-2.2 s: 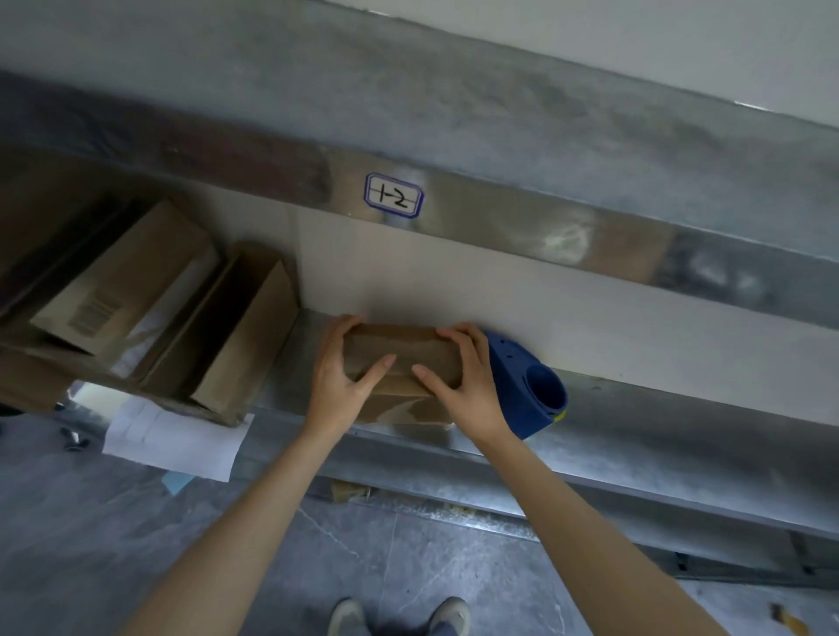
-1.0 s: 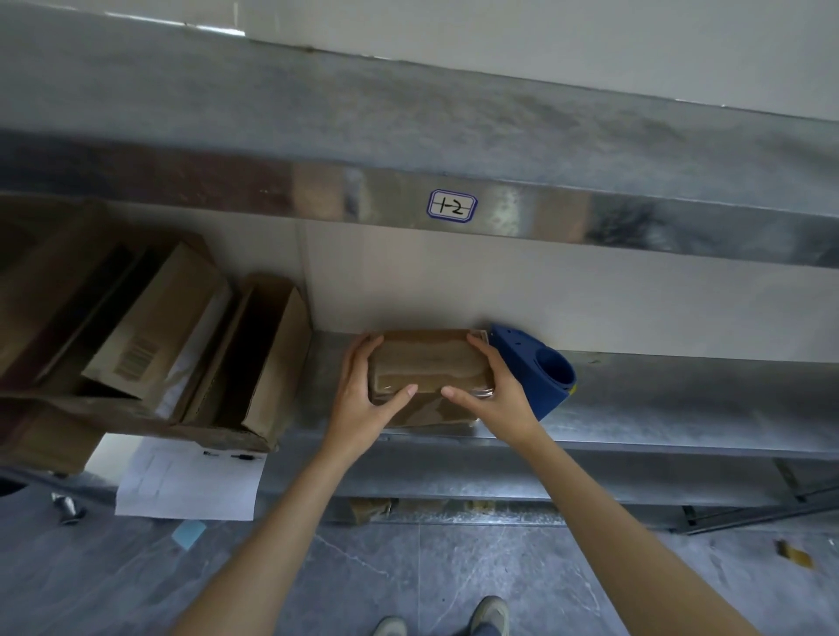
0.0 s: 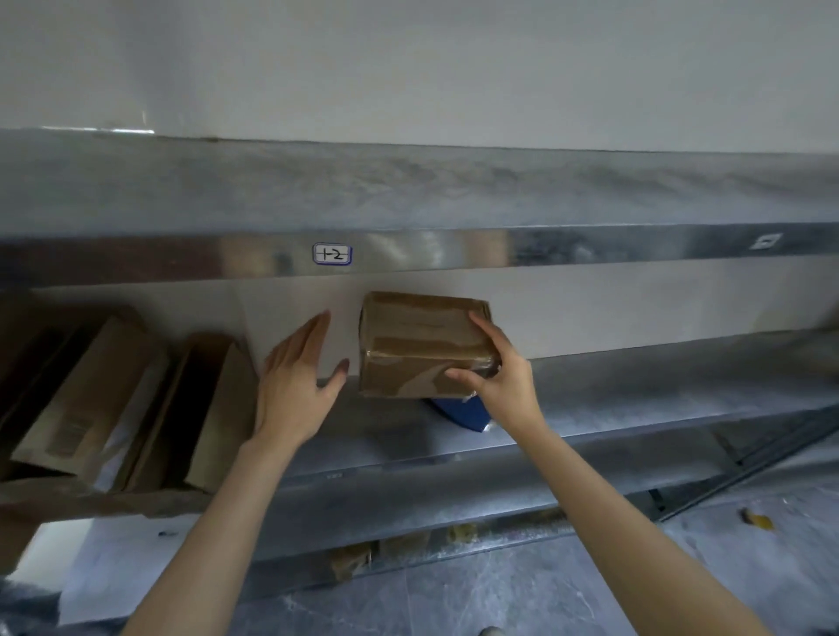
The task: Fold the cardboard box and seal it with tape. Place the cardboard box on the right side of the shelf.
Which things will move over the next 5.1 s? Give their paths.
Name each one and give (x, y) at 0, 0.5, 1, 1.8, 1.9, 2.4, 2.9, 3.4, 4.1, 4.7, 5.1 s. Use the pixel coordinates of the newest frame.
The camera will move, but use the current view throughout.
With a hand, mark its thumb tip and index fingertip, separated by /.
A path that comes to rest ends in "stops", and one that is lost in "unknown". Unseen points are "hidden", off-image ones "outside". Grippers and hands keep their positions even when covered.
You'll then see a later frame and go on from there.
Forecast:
brown cardboard box covered in glossy tape: (427, 345) (575, 339) (680, 364) (747, 360) (749, 359) (747, 354) (755, 350) (755, 350) (755, 350) hidden hidden
left hand: (345, 360)/(325, 318) (510, 345)/(487, 306) (676, 354)/(624, 324) (759, 349)/(717, 318) (771, 349)/(721, 320) (752, 350)/(726, 313) (721, 351)/(695, 312) (618, 338)/(573, 307) (405, 381)/(363, 347) (173, 491)/(123, 453) (184, 503)/(139, 462)
right hand: (446, 375)/(469, 317) (633, 360)/(656, 312) (771, 373)/(781, 331) outside outside outside outside (705, 315)/(703, 287) (461, 360)/(461, 315) (278, 401)/(268, 355) (245, 398)/(210, 367)

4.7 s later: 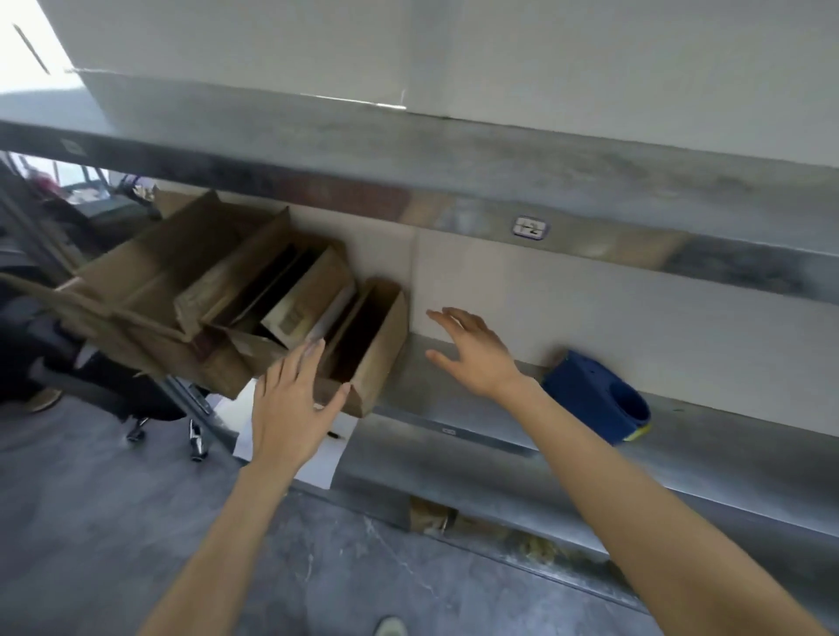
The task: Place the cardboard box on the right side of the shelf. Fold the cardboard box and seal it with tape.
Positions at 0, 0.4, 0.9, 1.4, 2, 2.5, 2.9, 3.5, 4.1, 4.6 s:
small brown cardboard box with flaps: (366, 345) (366, 345) (372, 351) (436, 376) (473, 393) (472, 395) (475, 389) (480, 387) stops
left hand: (345, 383)/(320, 345) (344, 398)/(324, 356) (354, 394)/(329, 364) (393, 392)/(383, 350) (432, 377)/(427, 342) (429, 369)/(422, 337) (427, 379)/(425, 340) (431, 384)/(428, 340) (432, 389)/(431, 344) (441, 399)/(440, 358)
right hand: (430, 347)/(432, 308) (402, 337)/(385, 304) (402, 334)/(396, 322) (464, 370)/(465, 363) (508, 397)/(510, 389) (506, 372)/(509, 364) (507, 366)/(510, 348) (527, 359)/(526, 353) (531, 364)/(529, 345) (519, 373)/(519, 364)

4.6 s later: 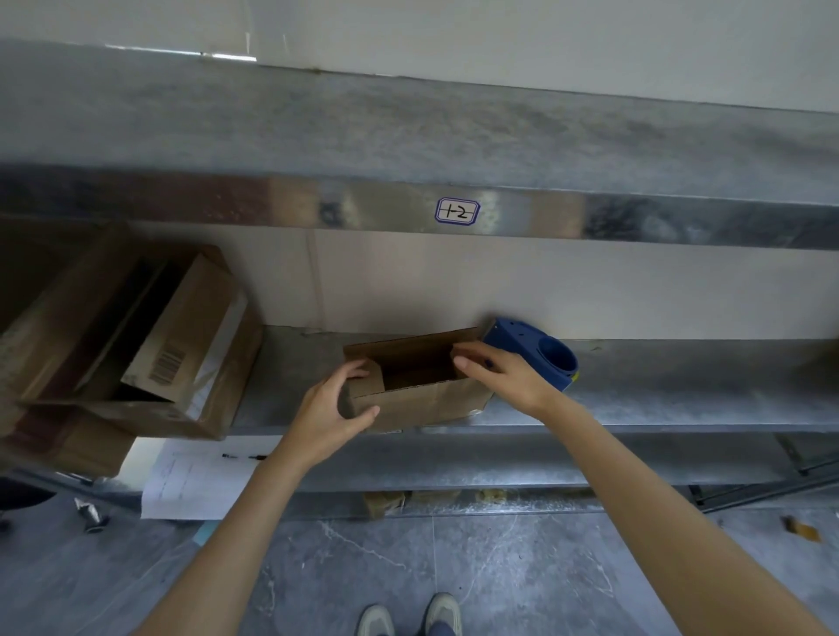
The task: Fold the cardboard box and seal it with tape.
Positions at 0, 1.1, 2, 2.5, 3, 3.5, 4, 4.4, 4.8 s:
small brown cardboard box with flaps: (418, 380) (411, 379) (425, 369) (439, 368) (436, 371) (413, 375) (392, 386) (395, 386) (407, 380)
blue tape dispenser with yellow roll: (536, 354) (536, 354) (521, 361) (524, 360) (530, 356) (483, 326) (432, 354) stops
left hand: (380, 406)/(368, 359) (372, 386)/(371, 363) (401, 387)/(400, 364) (407, 383)/(404, 363) (381, 381)/(379, 355) (372, 383)/(372, 359) (370, 383)/(365, 358) (364, 369)/(368, 350) (371, 340)/(377, 319)
right hand: (457, 359)/(452, 346) (462, 377)/(462, 358) (518, 350)/(525, 324) (517, 370)/(516, 320) (528, 364)/(518, 311) (472, 345)/(465, 277) (426, 364)/(405, 317) (414, 360)/(395, 315) (423, 368)/(397, 325)

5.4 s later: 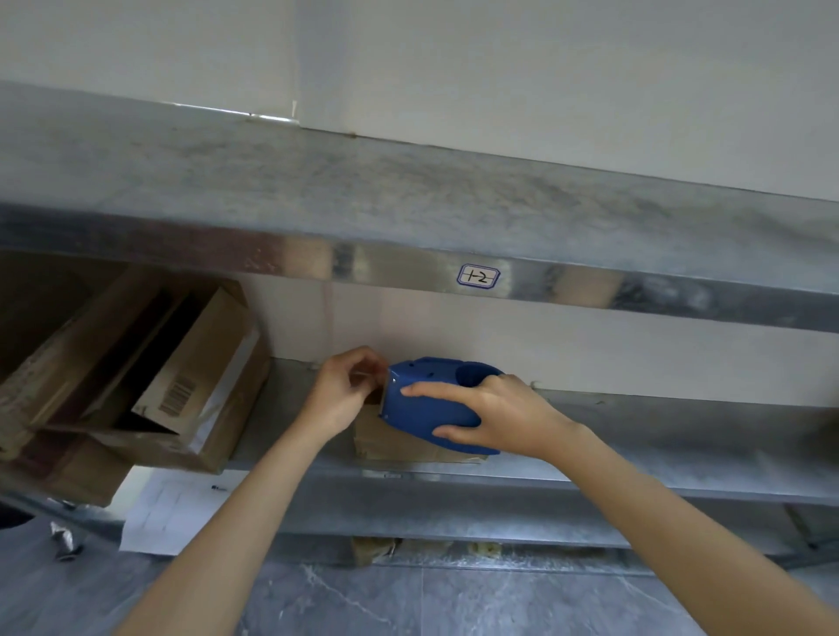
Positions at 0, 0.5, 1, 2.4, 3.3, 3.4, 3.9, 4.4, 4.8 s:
small brown cardboard box with flaps: (412, 441) (412, 441) (412, 441) (412, 441) (422, 410) (423, 412) (437, 417) (459, 413) (469, 412)
blue tape dispenser with yellow roll: (443, 405) (498, 414) (510, 415) (497, 400) (496, 402) (496, 402) (505, 402) (547, 402) (568, 407)
left hand: (368, 382)/(385, 377) (331, 389)/(333, 381) (365, 414)/(351, 389) (343, 397)/(343, 400) (412, 417)/(393, 372) (424, 443)/(402, 374) (432, 450)/(407, 377) (435, 451)/(414, 374) (438, 450)/(417, 374)
right hand: (437, 419)/(409, 375) (488, 427)/(464, 381) (491, 419)/(469, 380) (471, 402)/(451, 376) (473, 404)/(452, 376) (472, 404)/(451, 376) (484, 408)/(461, 375) (527, 411)/(502, 378) (552, 417)/(524, 383)

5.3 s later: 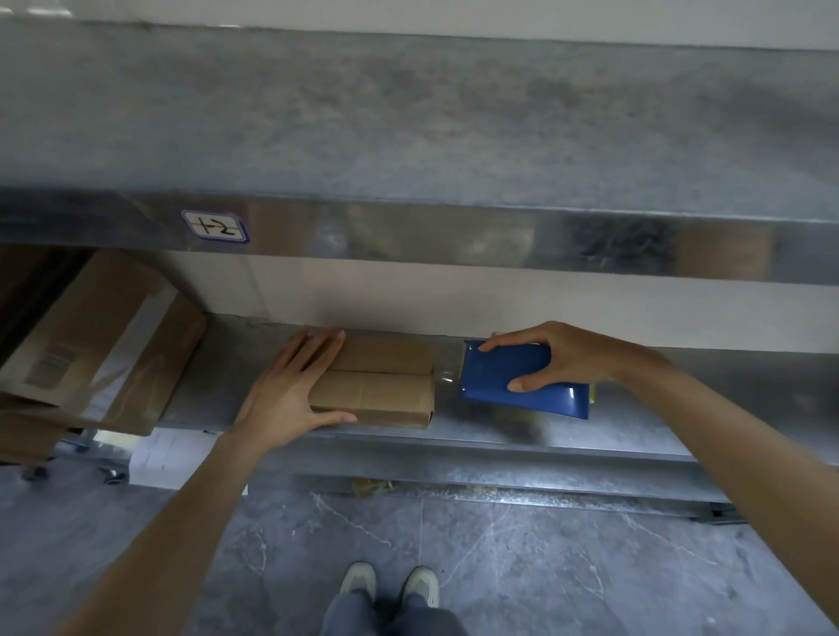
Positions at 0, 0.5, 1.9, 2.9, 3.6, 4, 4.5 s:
small brown cardboard box with flaps: (368, 380) (370, 380) (354, 384) (337, 382) stops
blue tape dispenser with yellow roll: (526, 378) (495, 377) (476, 377) (486, 379) stops
left hand: (357, 415)/(340, 332) (358, 412)/(342, 336) (341, 416)/(325, 344) (336, 409)/(310, 329) (334, 409)/(318, 335) (332, 410)/(311, 334) (331, 404)/(328, 347)
right hand: (508, 388)/(482, 349) (463, 384)/(443, 353) (456, 383)/(462, 339) (382, 346)/(387, 322) (364, 360)/(374, 324) (382, 354)/(391, 327) (351, 394)/(342, 355)

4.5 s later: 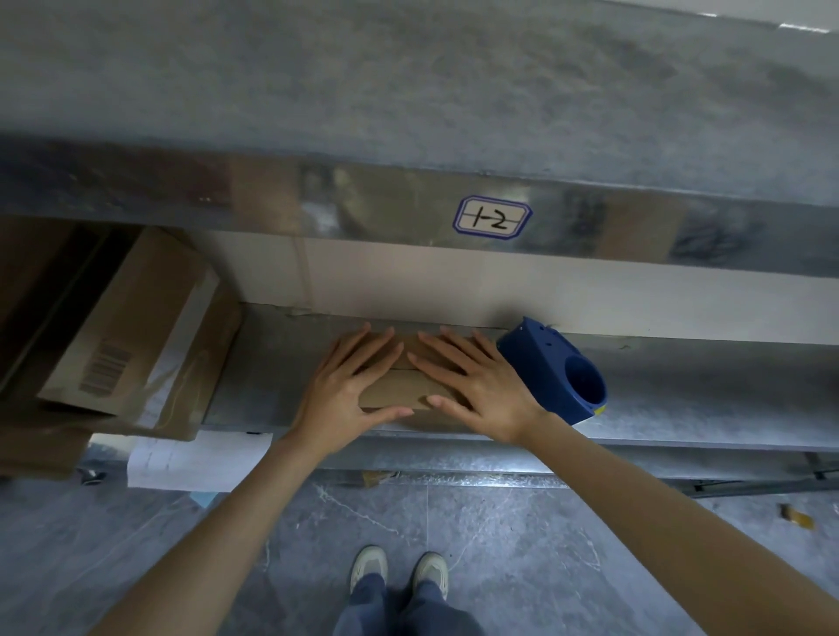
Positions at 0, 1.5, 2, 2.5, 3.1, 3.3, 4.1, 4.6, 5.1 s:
small brown cardboard box with flaps: (413, 382) (456, 469) (574, 501) stops
blue tape dispenser with yellow roll: (554, 371) (554, 371) (548, 379) (553, 377) (550, 371) (550, 370) (553, 388) (554, 421) (549, 425)
left hand: (411, 402)/(397, 341) (385, 387)/(360, 356) (416, 416)/(375, 376) (405, 424)/(372, 379) (402, 410)/(374, 370) (403, 411)/(378, 370) (446, 375)/(440, 335) (439, 406)/(466, 379) (435, 399)/(459, 399)
right hand: (431, 392)/(414, 350) (480, 377)/(473, 362) (543, 385)/(536, 342) (540, 397)/(526, 335) (544, 393)/(527, 320) (547, 393)/(525, 321) (543, 405)/(518, 347) (547, 442)/(509, 393) (543, 439)/(504, 396)

